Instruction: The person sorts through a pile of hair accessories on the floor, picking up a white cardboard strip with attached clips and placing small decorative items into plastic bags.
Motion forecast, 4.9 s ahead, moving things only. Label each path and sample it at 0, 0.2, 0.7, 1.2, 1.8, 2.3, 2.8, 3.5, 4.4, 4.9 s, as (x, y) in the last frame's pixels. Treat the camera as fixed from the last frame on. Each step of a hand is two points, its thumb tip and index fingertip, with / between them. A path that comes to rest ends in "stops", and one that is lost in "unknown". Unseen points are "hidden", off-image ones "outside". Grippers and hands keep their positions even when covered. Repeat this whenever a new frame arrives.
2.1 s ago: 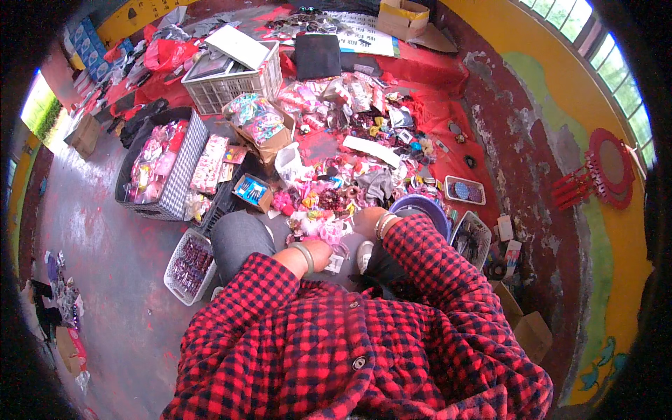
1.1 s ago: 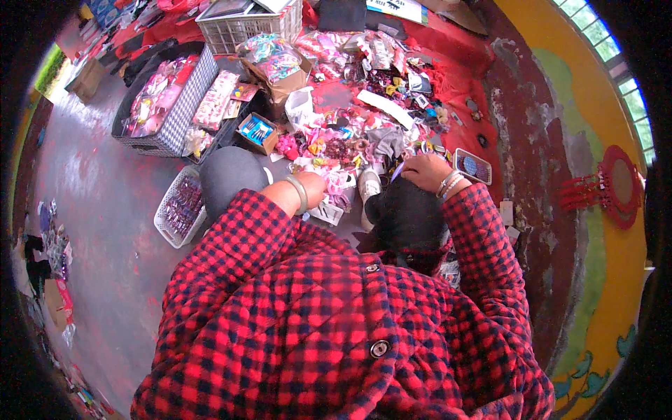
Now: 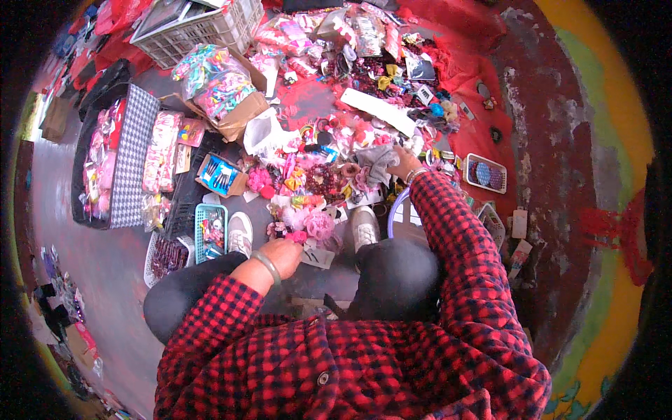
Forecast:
white cardboard strip with gold rings: hidden hidden hidden hidden (337, 156) (324, 173) (353, 149) (276, 190) (292, 188) (244, 227)
gray cloth: (376, 162) (373, 161) (337, 191) (311, 231) (300, 235) (304, 238) (312, 241) (303, 224) (288, 230) (257, 280)
left hand: (298, 258)/(294, 256) (296, 258)/(290, 256) (310, 236)/(307, 223) (301, 241)/(298, 234) (294, 247)/(289, 241) (297, 249)/(293, 241) (306, 251)/(304, 237) (276, 193)/(290, 182) (261, 194)/(266, 181) (216, 238)/(225, 219)
right hand: (387, 170)/(397, 146) (385, 162)/(395, 138) (349, 205)/(343, 194) (363, 156)/(369, 141) (362, 166)/(365, 157) (351, 185)/(345, 178) (364, 173)/(359, 165) (345, 182)/(333, 169) (357, 184)/(352, 180) (319, 226)/(322, 224)

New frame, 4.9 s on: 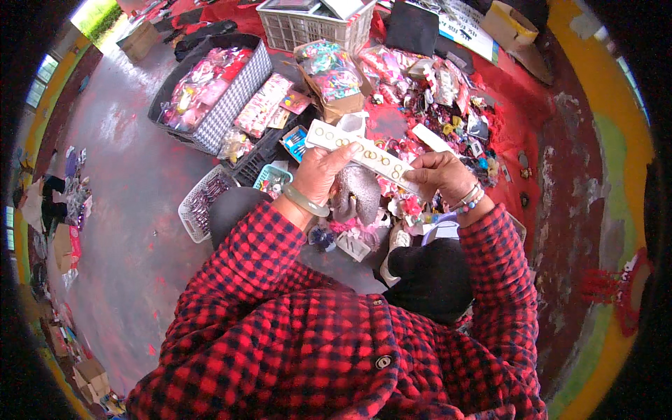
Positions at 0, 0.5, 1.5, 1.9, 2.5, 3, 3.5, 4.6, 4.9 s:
white cardboard strip with gold rings: (364, 153) (354, 153) (344, 138) (345, 138) (347, 137) (367, 160) (368, 162) (403, 123) (407, 126)
gray cloth: (356, 193) (336, 180) (349, 179) (350, 180) (349, 180) (360, 198) (354, 191) (361, 208) (367, 187)
left hand: (352, 144)/(359, 139) (319, 129)/(332, 134) (343, 138)/(349, 139) (343, 139)/(349, 139) (339, 136)/(346, 139) (363, 159)/(368, 168) (358, 155)/(360, 161) (375, 176)/(384, 174) (367, 158)/(377, 151)
right hand: (410, 175)/(410, 177) (397, 170)/(391, 172) (394, 170)/(387, 168) (393, 170)/(387, 166) (397, 167)/(391, 164) (381, 176)/(382, 179) (385, 179)/(387, 181) (414, 147)/(411, 151) (417, 143)/(412, 146)

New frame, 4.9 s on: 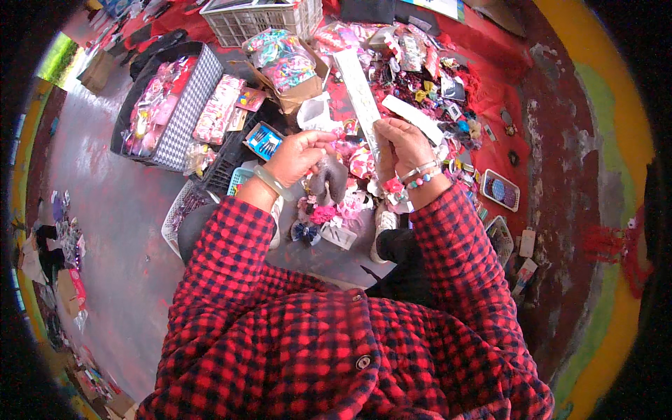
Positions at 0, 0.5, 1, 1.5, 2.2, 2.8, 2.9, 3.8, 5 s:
white cardboard strip with gold rings: (363, 105) (328, 131) (328, 134) (330, 136) (320, 158) (331, 170) (334, 174) (342, 173) (339, 188)
left hand: (324, 149)/(334, 138) (304, 117)/(318, 115) (301, 117)/(311, 115) (299, 116)/(303, 105) (295, 118)/(302, 105) (328, 142)/(328, 114) (331, 144)/(331, 115) (313, 128)/(321, 105) (327, 140)/(331, 136)
right hand: (378, 122)/(373, 126) (351, 145)/(351, 153) (354, 148)/(353, 154) (356, 147)/(356, 153) (335, 170)/(336, 176) (335, 141)/(340, 137) (337, 140)/(340, 135) (348, 129)/(346, 121) (342, 143)/(344, 143)

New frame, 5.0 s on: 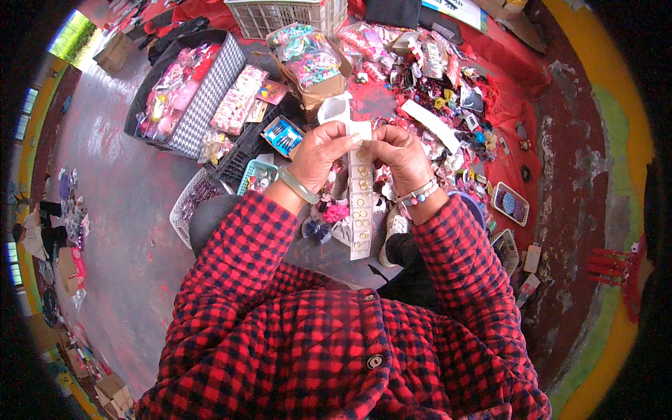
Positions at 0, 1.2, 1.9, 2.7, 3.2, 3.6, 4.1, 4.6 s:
white cardboard strip with gold rings: (361, 189) (336, 133) (330, 118) (331, 119) (352, 143) (355, 143) (366, 151) (369, 150)
gray cloth: hidden (330, 162) (319, 144) (320, 145) (341, 168) (335, 162) (348, 170) (349, 175)
left hand: (353, 140)/(357, 136) (305, 94)/(314, 99) (275, 91)/(286, 91) (286, 92)/(299, 99) (326, 109)/(343, 119) (311, 101)/(334, 105) (338, 117)/(356, 124) (353, 136)/(362, 140)
right hand: (368, 144)/(370, 144) (366, 168)/(361, 164) (388, 150)/(376, 133) (389, 161)/(380, 151) (369, 163)/(368, 164) (373, 156)/(371, 160) (369, 152)/(362, 159) (371, 149)/(366, 157)

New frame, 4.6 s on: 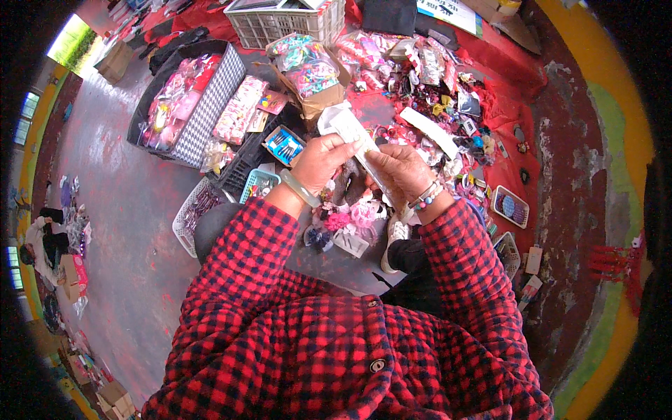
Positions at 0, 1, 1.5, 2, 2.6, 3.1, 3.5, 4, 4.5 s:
white cardboard strip with gold rings: (369, 157) (340, 132) (343, 120) (354, 130) (469, 123) (464, 155) (416, 160) (388, 140) (418, 144)
gray cloth: (350, 183) (327, 156) (347, 186) (346, 192) (366, 178) (427, 175) (416, 190) stops
left hand: (353, 145)/(361, 148) (307, 107)/(313, 108) (352, 142)/(359, 142) (356, 154)/(361, 157) (370, 151)/(372, 154) (420, 154)/(420, 156) (414, 129)/(422, 133) (369, 105)/(382, 108) (363, 131)/(362, 128)
right hand: (370, 156)/(365, 164) (377, 165)/(370, 167) (378, 159)/(369, 161) (371, 164)/(370, 167) (466, 136)/(459, 131) (470, 174)/(459, 165) (428, 189)/(417, 183) (431, 182)/(423, 186) (476, 156)/(470, 153)

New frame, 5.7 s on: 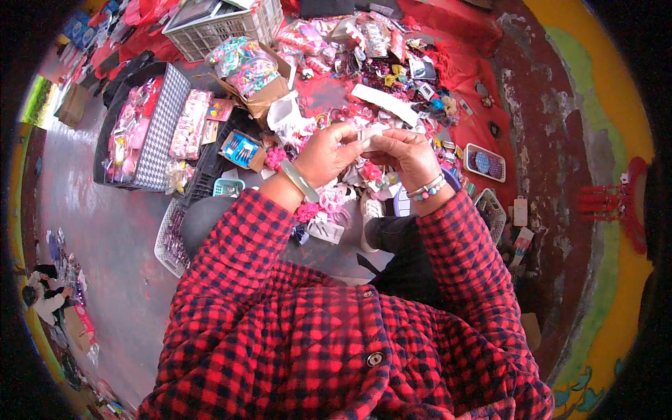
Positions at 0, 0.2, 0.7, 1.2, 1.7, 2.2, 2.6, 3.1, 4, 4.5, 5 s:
white cardboard strip with gold rings: (370, 135) (372, 136) (383, 129) (385, 135) (377, 126) (372, 126) (381, 126) (394, 115) (391, 124) (407, 120) (400, 104)
small white card pieces: hidden hidden (336, 120) (317, 123) (361, 129) (349, 134) (355, 129) (338, 130) (360, 135) (364, 131) (361, 136)
left hand: (366, 145)/(359, 144) (361, 145)/(355, 148) (331, 123)/(336, 129) (312, 117)/(323, 110) (365, 135)/(360, 144) (354, 130)/(354, 139) (358, 133)/(358, 141) (334, 121)/(336, 112) (364, 135)/(370, 138) (354, 131)/(362, 130) (362, 135)/(366, 132)
right hand: (379, 138)/(372, 138) (377, 136)/(372, 137) (422, 122)/(411, 117) (420, 125)/(418, 119) (385, 127)/(377, 127) (383, 124)/(375, 122) (384, 127)/(376, 127) (419, 119)/(411, 116) (389, 129)/(387, 126) (414, 113)/(409, 114) (376, 129)/(375, 127)

